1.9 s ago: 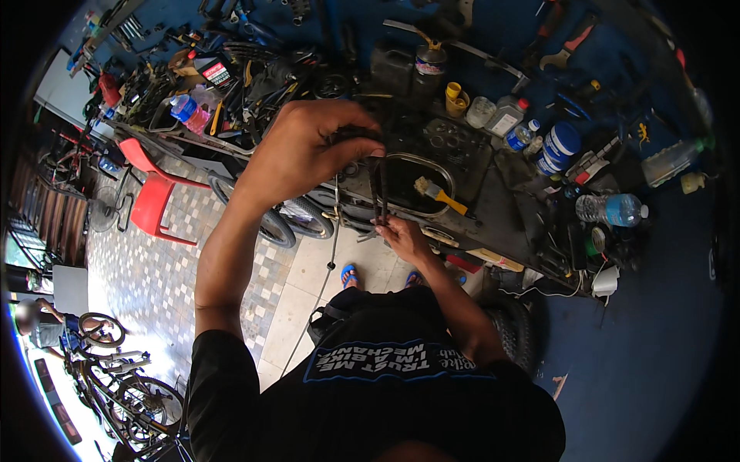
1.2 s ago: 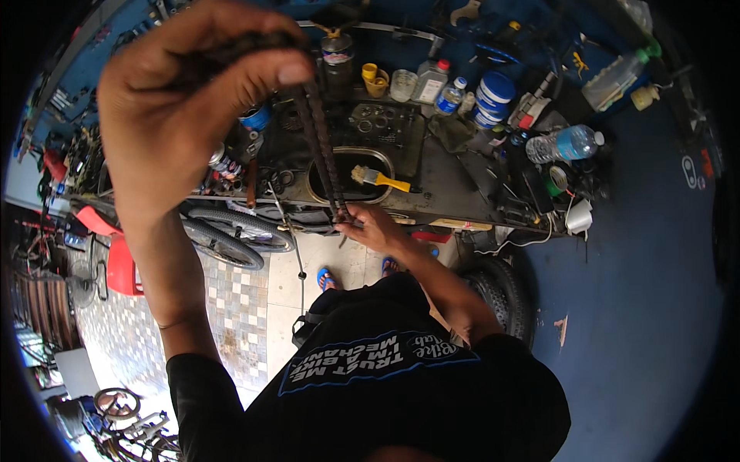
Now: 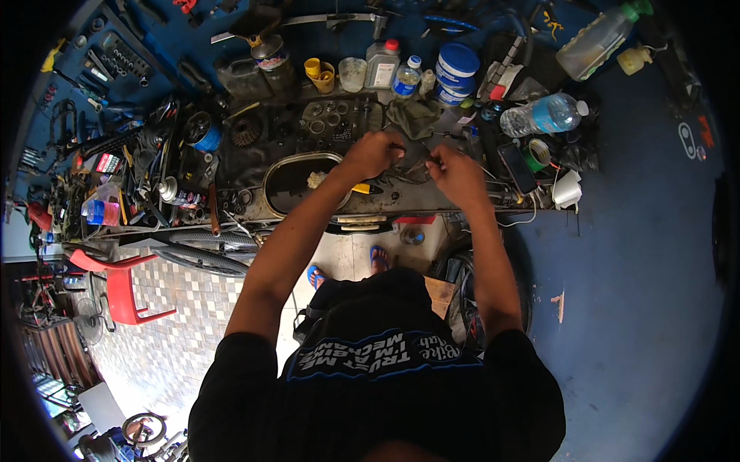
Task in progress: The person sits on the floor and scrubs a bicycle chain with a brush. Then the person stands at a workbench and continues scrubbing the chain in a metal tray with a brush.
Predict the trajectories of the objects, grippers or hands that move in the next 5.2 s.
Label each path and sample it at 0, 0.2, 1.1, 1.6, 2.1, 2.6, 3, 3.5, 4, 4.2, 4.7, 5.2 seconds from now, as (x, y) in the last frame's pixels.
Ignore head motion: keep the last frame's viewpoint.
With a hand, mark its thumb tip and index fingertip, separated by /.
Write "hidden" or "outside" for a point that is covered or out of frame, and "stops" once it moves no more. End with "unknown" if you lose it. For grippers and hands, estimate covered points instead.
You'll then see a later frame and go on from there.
dirty bicycle chain: (413, 165) (410, 178) stops
yellow-handled brush: (347, 185) (347, 185) (347, 185) (336, 181) (330, 182) (330, 166) (329, 168) (341, 183) (336, 168) (343, 167) (332, 173) (343, 177)
small dark metal ring: hidden hidden hidden hidden (272, 182) (296, 191) (297, 187) (296, 193) (310, 177) (300, 179) (307, 180) (301, 181)
left hand: (401, 154)/(401, 146) (399, 155)/(396, 147) (255, 193)/(252, 188) (258, 198)/(256, 195) (268, 184)/(267, 177) (299, 191)/(295, 185) (301, 192)/(298, 187) (292, 180)/(297, 181) (309, 182)/(306, 164) (299, 179)/(295, 164) (307, 180)/(305, 164) (306, 187)/(295, 163)
right hand: (431, 165)/(435, 157) (433, 174)/(436, 166) (377, 187)/(385, 168) (350, 190)/(352, 172) (322, 184)/(332, 169) (311, 171)/(323, 174) (310, 168)/(326, 170) (329, 189)/(332, 179) (315, 170)/(324, 174) (326, 172)/(335, 173) (314, 179)/(321, 169) (328, 179)/(329, 171)

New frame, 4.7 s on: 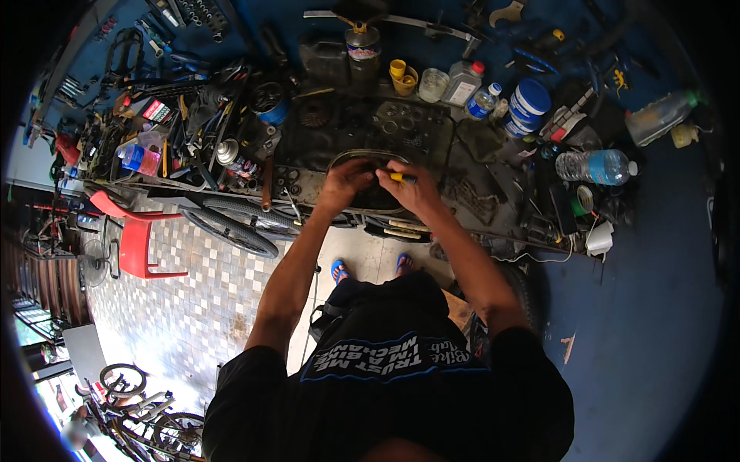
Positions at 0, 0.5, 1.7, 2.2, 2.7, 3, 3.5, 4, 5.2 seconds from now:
yellow-handled brush: (395, 176) (404, 181) (405, 184) (412, 190) (386, 192) (396, 169) (403, 190) (387, 189) (387, 179)
left hand: (368, 177)/(367, 161) (365, 183)/(358, 158) (373, 195)/(363, 166) (365, 182)/(363, 166) (358, 167)/(368, 179) (363, 174)/(365, 163) (350, 168)/(356, 164) (358, 169)/(365, 168) (361, 170)/(365, 166)
right hand: (378, 177)/(385, 169) (391, 180)/(392, 173) (391, 174)/(397, 184) (401, 192)/(409, 184) (377, 193)/(380, 183) (379, 167)/(386, 171) (392, 193)/(396, 184) (373, 185)/(382, 178) (375, 178)/(382, 174)

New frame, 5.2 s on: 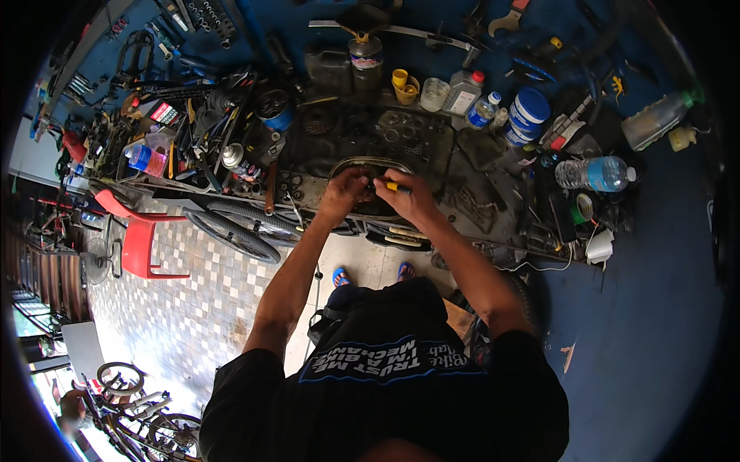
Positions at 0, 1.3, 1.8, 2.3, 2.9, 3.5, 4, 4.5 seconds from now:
yellow-handled brush: (388, 186) (383, 192) (404, 193) (395, 197) (389, 182) (410, 186) (398, 184) (395, 184)
left hand: (364, 177)/(368, 173) (361, 178)/(366, 177) (354, 173)/(357, 165) (343, 167)/(351, 176) (361, 179)/(365, 173) (343, 171)/(356, 170) (352, 173)/(362, 172) (354, 173)/(364, 173)
right hand: (377, 185)/(384, 181) (373, 192)/(382, 185) (390, 196)/(393, 185) (389, 202)/(387, 186) (375, 183)/(380, 183) (392, 183)/(397, 183) (377, 174)/(384, 181) (381, 172)/(387, 182)

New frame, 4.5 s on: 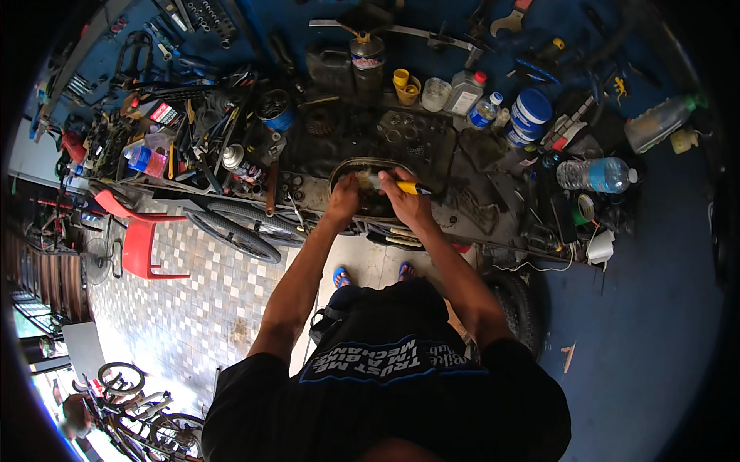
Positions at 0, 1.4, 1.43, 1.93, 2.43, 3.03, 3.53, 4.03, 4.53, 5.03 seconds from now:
yellow-handled brush: (398, 185) (413, 190) (414, 189) (410, 190) (424, 205) (416, 207) (407, 208) (407, 214) (412, 211) (423, 200)
left hand: (356, 174)/(366, 173) (368, 188)/(361, 181) (365, 186)/(358, 182) (364, 182)/(360, 182) (375, 183)/(372, 171) (303, 171)/(304, 165) (288, 185)/(294, 180) (281, 195)/(284, 183) (287, 157)/(285, 142) (368, 194)/(374, 178)
right hand: (384, 173)/(389, 183) (395, 183)/(397, 186) (397, 183)/(400, 186) (399, 187)/(402, 184) (414, 200)/(417, 196) (405, 205)/(408, 198) (397, 208)/(400, 200) (398, 212)/(401, 205) (403, 210)/(405, 204) (413, 199)/(416, 192)

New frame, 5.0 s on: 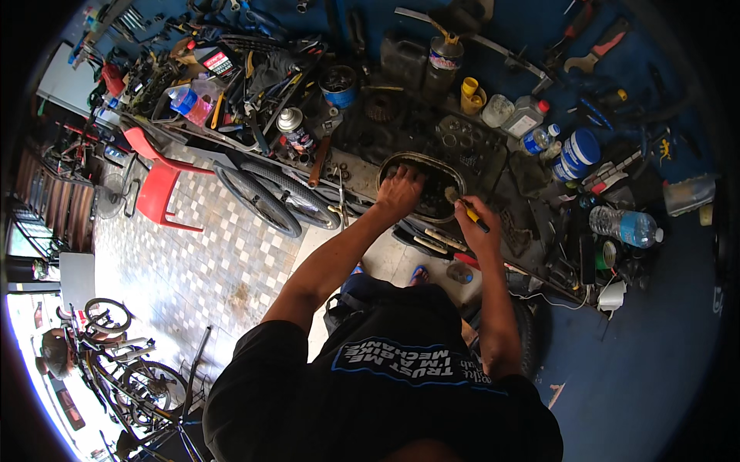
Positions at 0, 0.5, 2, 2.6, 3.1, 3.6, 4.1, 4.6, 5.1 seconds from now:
yellow-handled brush: (467, 209) (458, 205) (461, 210) (459, 209) (456, 210) (457, 212) (456, 211) (461, 197) (457, 189)
left hand: (412, 190)/(421, 176) (413, 191)/(421, 182) (395, 181)/(411, 162) (408, 201)/(420, 184) (411, 201)/(427, 181) (415, 195)/(428, 176) (410, 193)/(426, 178) (426, 197)/(425, 175) (425, 189)/(421, 160)
right hand: (458, 205)/(461, 199) (449, 200)/(455, 194) (452, 208)/(459, 200) (449, 208)/(456, 201) (447, 209)/(454, 203) (449, 210)/(455, 204) (447, 210)/(453, 203) (451, 194)/(456, 192) (445, 183)/(448, 185)

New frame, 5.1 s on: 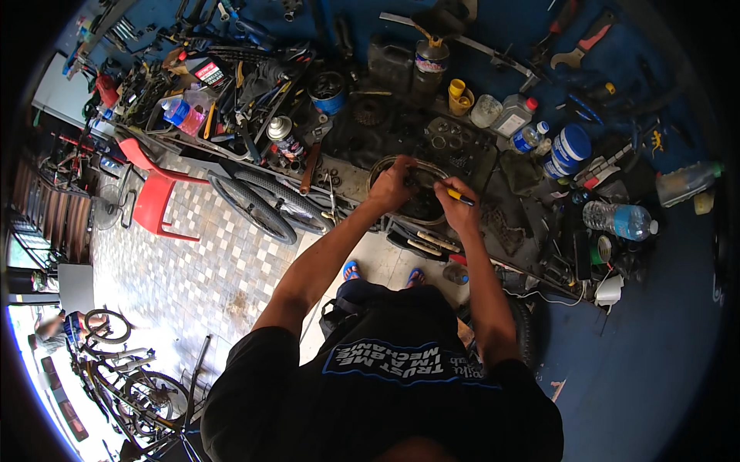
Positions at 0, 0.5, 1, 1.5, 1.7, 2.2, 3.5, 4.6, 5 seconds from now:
yellow-handled brush: (447, 191) (456, 202) (448, 189) (460, 194) (459, 204) (457, 207) (458, 212) (451, 209) (452, 205)
small metal hub part: hidden hidden hidden hidden hidden hidden hidden (380, 151) (397, 180)
left hand: (415, 192)/(411, 164) (416, 188)/(414, 165) (422, 194)/(418, 170) (411, 184)/(416, 162) (404, 167)/(413, 149) (392, 146)/(402, 131) (329, 163)/(327, 164) (377, 138)/(383, 135) (405, 187)/(405, 181)
right hand: (435, 185)/(439, 187) (444, 194)/(445, 194) (437, 179)/(443, 186) (450, 186)/(454, 190) (449, 196)/(453, 199) (448, 201)/(453, 205) (446, 206)/(452, 207) (439, 207)/(443, 201) (441, 202)/(443, 195)

